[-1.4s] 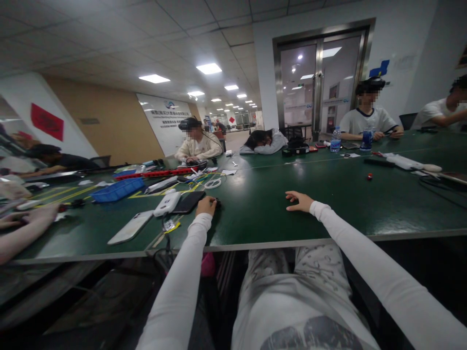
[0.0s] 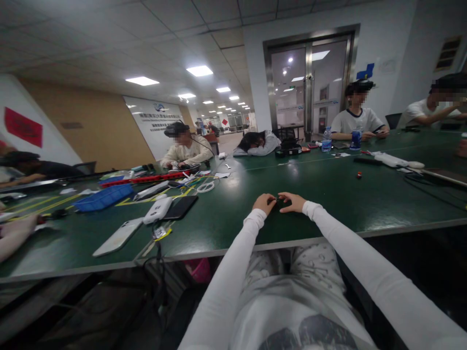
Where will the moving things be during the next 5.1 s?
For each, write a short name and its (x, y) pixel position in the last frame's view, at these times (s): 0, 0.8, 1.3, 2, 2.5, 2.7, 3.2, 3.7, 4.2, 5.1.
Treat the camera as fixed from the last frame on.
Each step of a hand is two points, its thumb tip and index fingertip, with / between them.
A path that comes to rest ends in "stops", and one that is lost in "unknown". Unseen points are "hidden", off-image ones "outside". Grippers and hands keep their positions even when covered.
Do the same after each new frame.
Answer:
small black earbud: hidden (278, 199) (255, 188) (255, 196) hidden hidden hidden hidden hidden hidden
left hand: (274, 202)/(274, 200) (280, 200)/(279, 198) (256, 187)/(254, 187) (254, 199)/(255, 196) (203, 206)/(202, 204) (204, 206)/(202, 205) (206, 207)/(205, 207) (220, 206)/(221, 205) (278, 201)/(278, 199) (278, 198)/(279, 193)
right hand: (283, 212)/(279, 194) (282, 211)/(279, 192) (283, 211)/(279, 192) (282, 210)/(279, 192) (282, 210)/(280, 194) (282, 210)/(279, 194) (282, 210)/(279, 194) (283, 210)/(279, 195) (283, 212)/(279, 193) (281, 203)/(280, 191)

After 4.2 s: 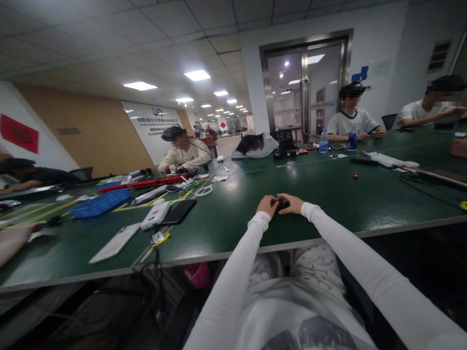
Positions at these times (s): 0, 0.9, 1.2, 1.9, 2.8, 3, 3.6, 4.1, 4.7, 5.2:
left hand: (277, 203)/(277, 201) (277, 200)/(277, 195) (253, 201)/(253, 198) (195, 214)/(194, 211) (199, 214)/(197, 213) (199, 214)/(198, 213) (199, 214)/(199, 212) (200, 214)/(199, 212) (199, 213)/(198, 212) (199, 214)/(196, 214)

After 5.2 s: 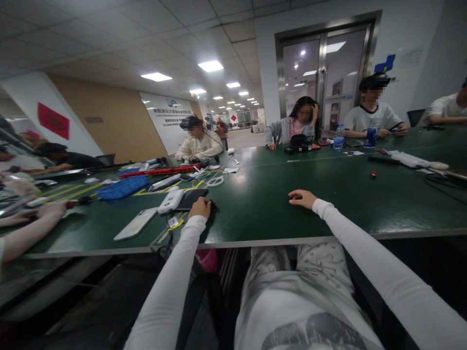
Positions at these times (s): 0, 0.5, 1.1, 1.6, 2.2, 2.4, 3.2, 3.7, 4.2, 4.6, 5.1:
left hand: (210, 202)/(207, 202) (209, 202)/(208, 201) (210, 202)/(209, 202) (211, 202)/(210, 202) (211, 203)/(211, 202) (212, 203)/(210, 202) (213, 204)/(211, 202) (214, 205)/(212, 203) (235, 200)/(233, 198) (280, 197)/(279, 194) (288, 198)/(287, 195)

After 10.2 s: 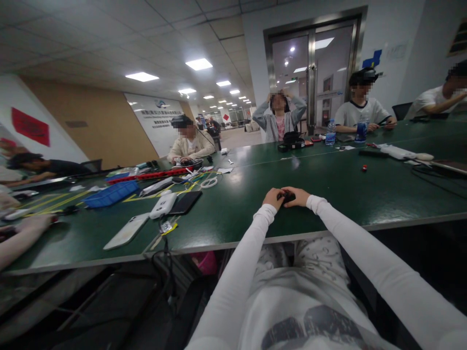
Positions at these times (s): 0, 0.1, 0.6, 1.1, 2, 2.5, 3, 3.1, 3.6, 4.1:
small black earbud: hidden hidden (254, 179) (278, 190) hidden hidden hidden hidden hidden hidden
left hand: (283, 198)/(285, 194) (283, 198)/(284, 194) (257, 183)/(254, 180) (278, 195)/(279, 190) (204, 202)/(203, 198) (209, 201)/(208, 197) stops

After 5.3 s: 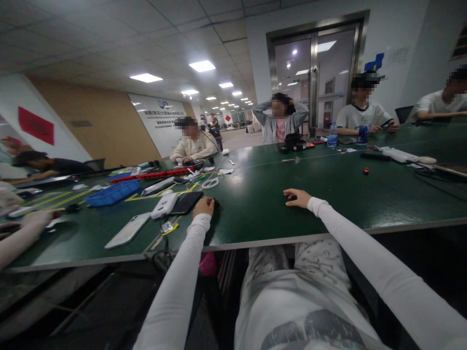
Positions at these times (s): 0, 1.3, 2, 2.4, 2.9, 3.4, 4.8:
left hand: (214, 201)/(213, 201) (280, 198)/(280, 196) unknown

